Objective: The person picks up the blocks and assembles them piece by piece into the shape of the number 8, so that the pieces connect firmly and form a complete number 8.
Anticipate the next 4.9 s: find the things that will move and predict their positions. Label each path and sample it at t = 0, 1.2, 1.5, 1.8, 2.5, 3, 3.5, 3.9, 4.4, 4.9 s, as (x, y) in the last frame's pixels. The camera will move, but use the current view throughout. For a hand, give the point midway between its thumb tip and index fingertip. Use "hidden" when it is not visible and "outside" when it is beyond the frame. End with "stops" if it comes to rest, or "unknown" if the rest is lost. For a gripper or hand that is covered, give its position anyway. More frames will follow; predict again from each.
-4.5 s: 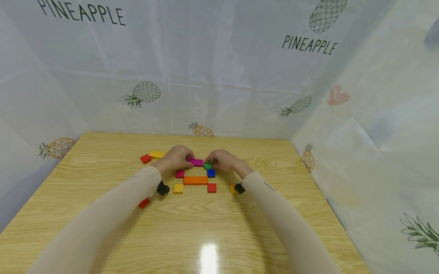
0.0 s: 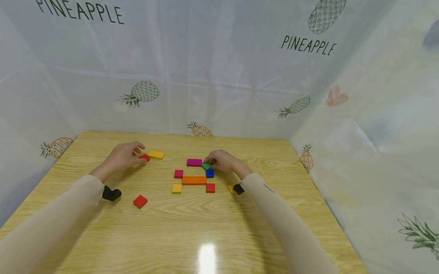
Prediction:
red square block: (145, 158) (143, 158) (143, 158) (149, 157) (169, 159) (177, 161) (179, 160) (180, 163) stops
left hand: (144, 156) (140, 161) (140, 161) (146, 160) (167, 162) (175, 164) (177, 161) (179, 163) stops

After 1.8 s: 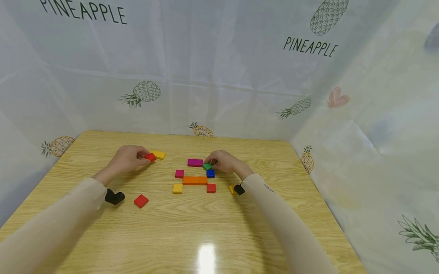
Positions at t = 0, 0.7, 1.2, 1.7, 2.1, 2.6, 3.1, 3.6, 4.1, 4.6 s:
red square block: (150, 157) (170, 159) (178, 161) (180, 160) (181, 163) stops
left hand: (147, 160) (168, 162) (176, 164) (178, 161) (180, 163) stops

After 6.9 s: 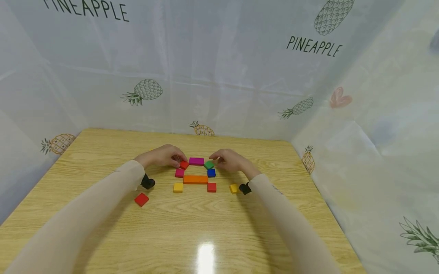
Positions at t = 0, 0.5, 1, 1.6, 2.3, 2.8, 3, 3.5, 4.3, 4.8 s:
yellow square block: (234, 188) (234, 188) (234, 188) (235, 188) (234, 188) (234, 188) (234, 189) (233, 190) (225, 196) (217, 198)
right hand: (213, 163) (228, 170) (238, 186) (237, 191) (238, 192) (237, 191) (237, 192) (236, 193) (228, 200) (220, 202)

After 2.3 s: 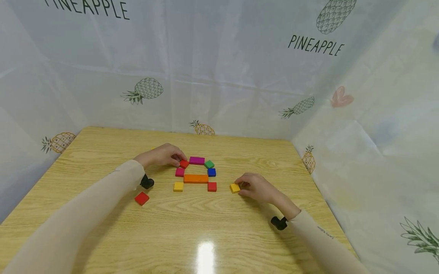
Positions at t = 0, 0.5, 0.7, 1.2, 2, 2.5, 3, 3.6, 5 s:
yellow square block: (235, 187) (235, 188) (234, 188) (234, 189) (226, 196) (218, 197) (211, 197) stops
right hand: (238, 191) (237, 191) (237, 191) (237, 192) (229, 200) (220, 202) (213, 202) stops

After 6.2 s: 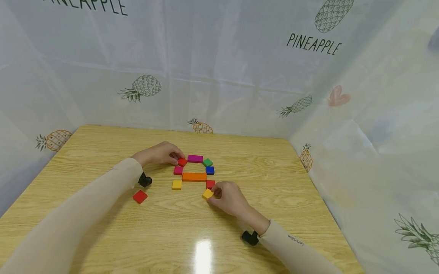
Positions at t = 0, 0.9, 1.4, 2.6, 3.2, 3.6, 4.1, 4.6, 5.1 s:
yellow rectangular block: hidden hidden hidden (157, 150) (156, 151) (156, 151) (162, 155) (177, 175) (188, 198)
left hand: (180, 162) (181, 162) (179, 160) (152, 149) (151, 150) (150, 151) (156, 157) (170, 179) (183, 202)

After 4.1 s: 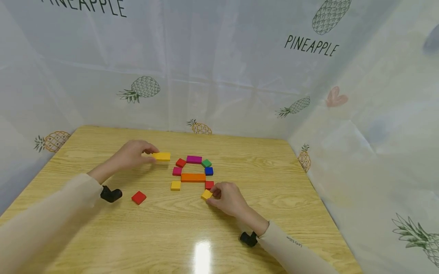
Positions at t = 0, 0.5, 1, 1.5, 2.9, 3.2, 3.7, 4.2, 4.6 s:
yellow rectangular block: (161, 156) (176, 176) (187, 198) (192, 202) stops
left hand: (155, 158) (169, 180) (182, 203) (187, 206) stops

